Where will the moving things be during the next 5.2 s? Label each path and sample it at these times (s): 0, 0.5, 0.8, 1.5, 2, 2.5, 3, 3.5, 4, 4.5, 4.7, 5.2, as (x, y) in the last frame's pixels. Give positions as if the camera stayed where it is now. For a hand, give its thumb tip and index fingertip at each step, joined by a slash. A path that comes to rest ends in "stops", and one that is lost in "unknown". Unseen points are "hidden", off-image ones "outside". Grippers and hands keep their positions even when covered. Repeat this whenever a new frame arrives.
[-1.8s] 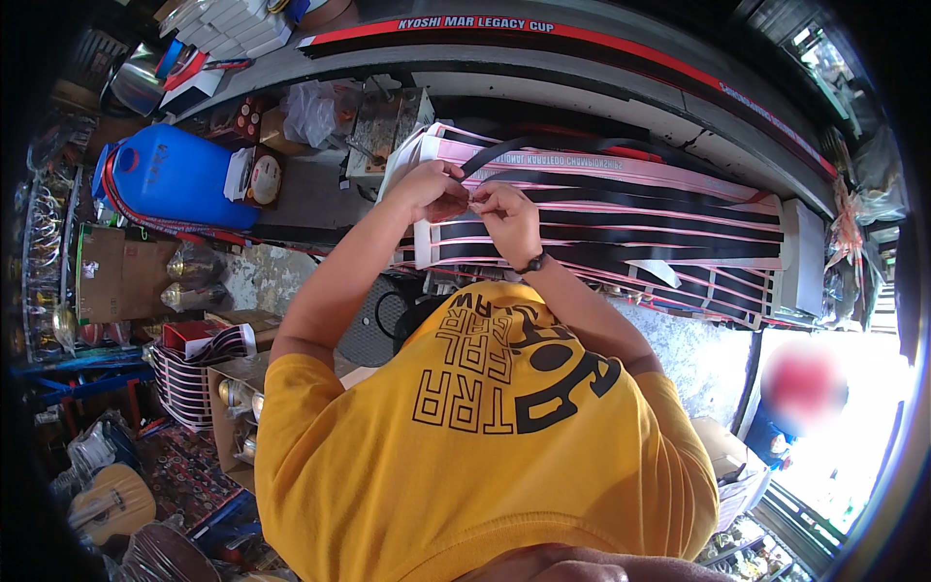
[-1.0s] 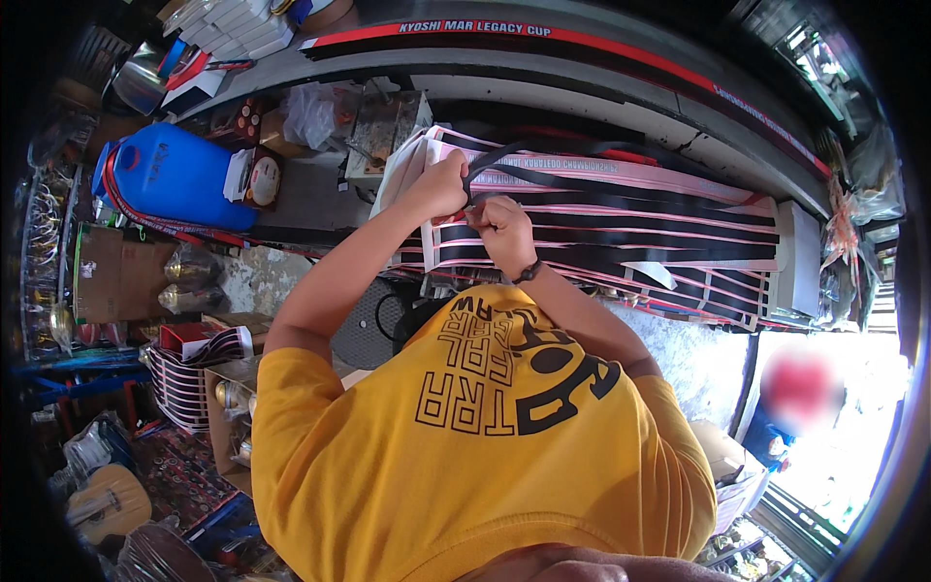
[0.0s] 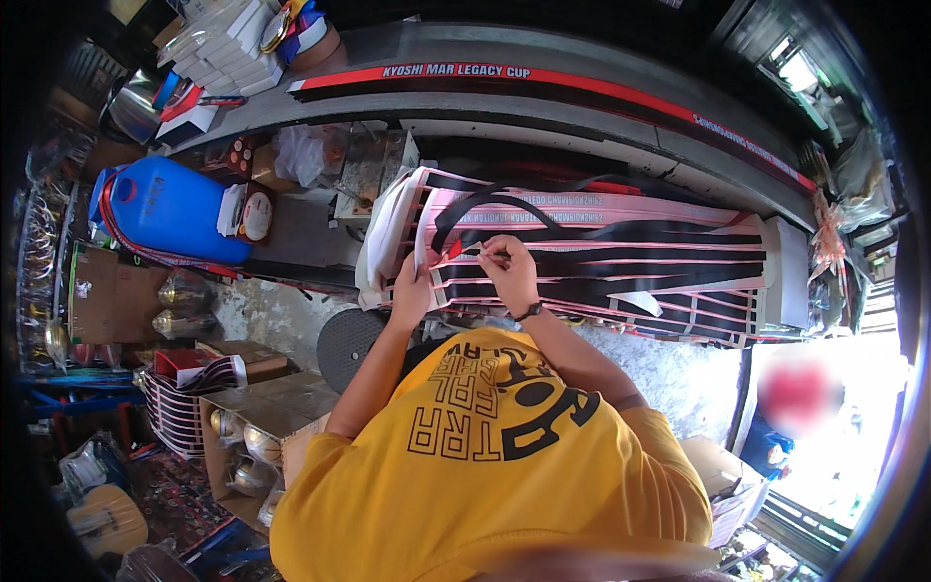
black and red printed lanyard strap: (596, 288) (596, 288) (596, 288) (596, 288) (596, 288) (596, 288) (596, 288) (596, 288) (596, 288) (596, 288) (596, 288) (563, 299)
thin translucent tape strip: hidden (432, 279) (431, 253) (430, 246) (426, 249) (420, 264) (423, 301) (419, 306) (423, 284) (422, 291) (421, 297) (417, 329)
left hand: (428, 263)/(427, 247) (431, 259)/(416, 227) (415, 251)/(409, 226) (434, 251)/(436, 254) (430, 259)/(430, 264) (421, 271)/(417, 274) (426, 316)/(420, 322) (421, 315)/(423, 324) (424, 290)/(426, 298) (423, 304)/(421, 315) (420, 314)/(416, 326) (411, 352)/(411, 363)
right hand: (481, 257)/(489, 250) (486, 258)/(491, 251) (454, 287)/(445, 253) (455, 259)/(442, 256) (434, 245)/(441, 217) (428, 243)/(439, 215) (429, 242)/(440, 214) (429, 263)/(437, 230) (430, 263)/(441, 247) (432, 257)/(436, 242) (433, 257)/(435, 238) (431, 258)/(438, 248)

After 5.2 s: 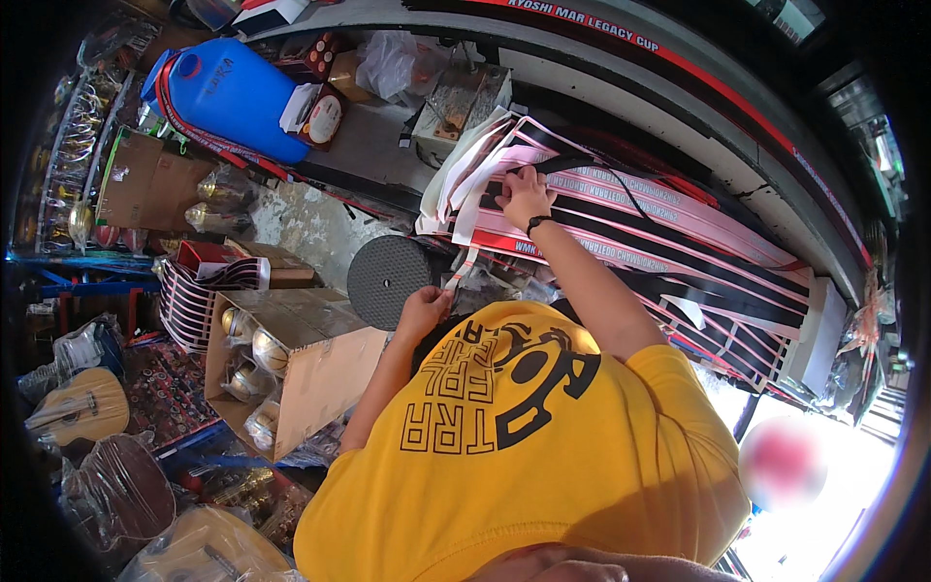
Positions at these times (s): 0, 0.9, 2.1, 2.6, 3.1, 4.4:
black and red printed lanyard strap: (623, 281) (622, 284) (560, 298) (654, 329) (640, 321) (631, 273)
thin translucent tape strip: (463, 271) (480, 239) (437, 283) (470, 227) (499, 208) (455, 247)
left hand: (451, 292)/(448, 303) (480, 257)/(472, 263) (410, 315)/(403, 321) (480, 236)/(480, 241) (479, 222)/(472, 223) (442, 267)/(449, 245)
right hand: (496, 203)/(507, 195) (493, 218)/(509, 191) (495, 212)/(501, 184) (503, 221)/(507, 206) (518, 228)/(519, 229) (597, 201)/(606, 202)

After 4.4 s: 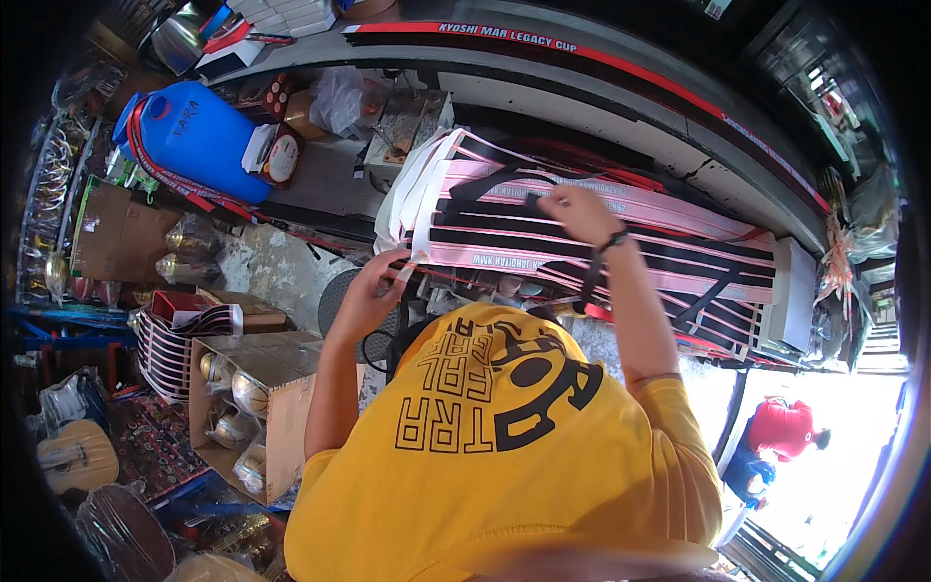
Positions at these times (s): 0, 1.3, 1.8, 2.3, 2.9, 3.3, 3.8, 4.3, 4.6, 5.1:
black and red printed lanyard strap: (594, 274) (665, 235) stops
thin translucent tape strip: (413, 263) (425, 276) (403, 285) (388, 278) (407, 240) (547, 216) (836, 251) hidden hidden hidden
left hand: (404, 283)/(408, 262) (406, 299)/(405, 292) (374, 303)/(367, 300) (354, 290)/(350, 283) (385, 236)/(404, 212) (511, 210)/(536, 190) (594, 239)/(592, 203) (565, 251)/(569, 234) (566, 258)/(567, 242) (530, 279)/(522, 258)
right hand: (542, 201)/(551, 202) (452, 261)/(444, 240) (455, 258)/(444, 239) (453, 258)/(442, 237) (461, 215)/(450, 208) (556, 229)/(560, 219) (839, 250)/(837, 257) (838, 250)/(841, 253) (845, 242)/(849, 248) (769, 236)/(773, 237)

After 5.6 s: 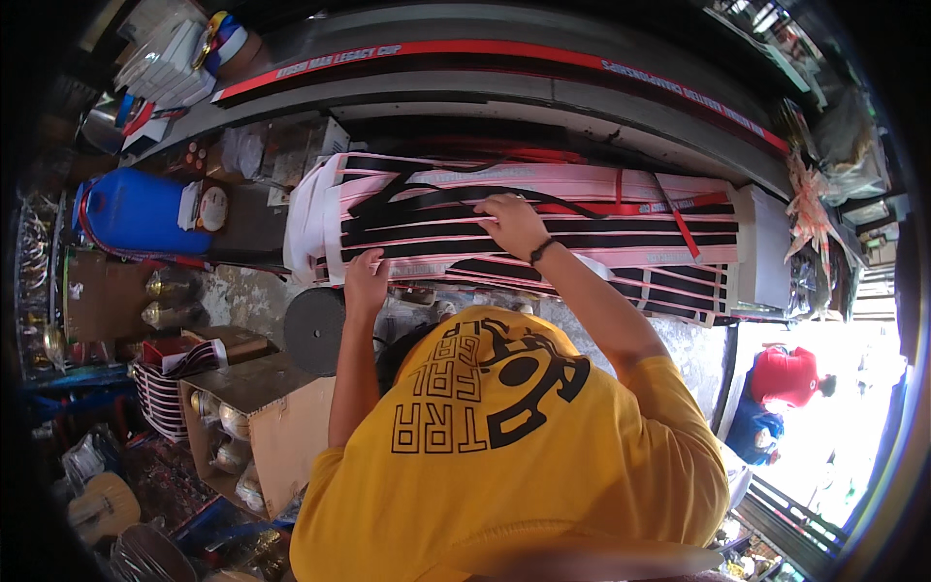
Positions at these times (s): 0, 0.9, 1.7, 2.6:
black and red printed lanyard strap: (509, 191) (518, 207) (514, 192) (542, 175)
left hand: (389, 262)/(379, 249) (385, 249)/(387, 245) (376, 256)/(377, 250) (365, 238)/(377, 238)
right hand: (484, 223)/(481, 211) (418, 214)/(416, 201) (408, 181)/(405, 178) (421, 180)/(419, 172)

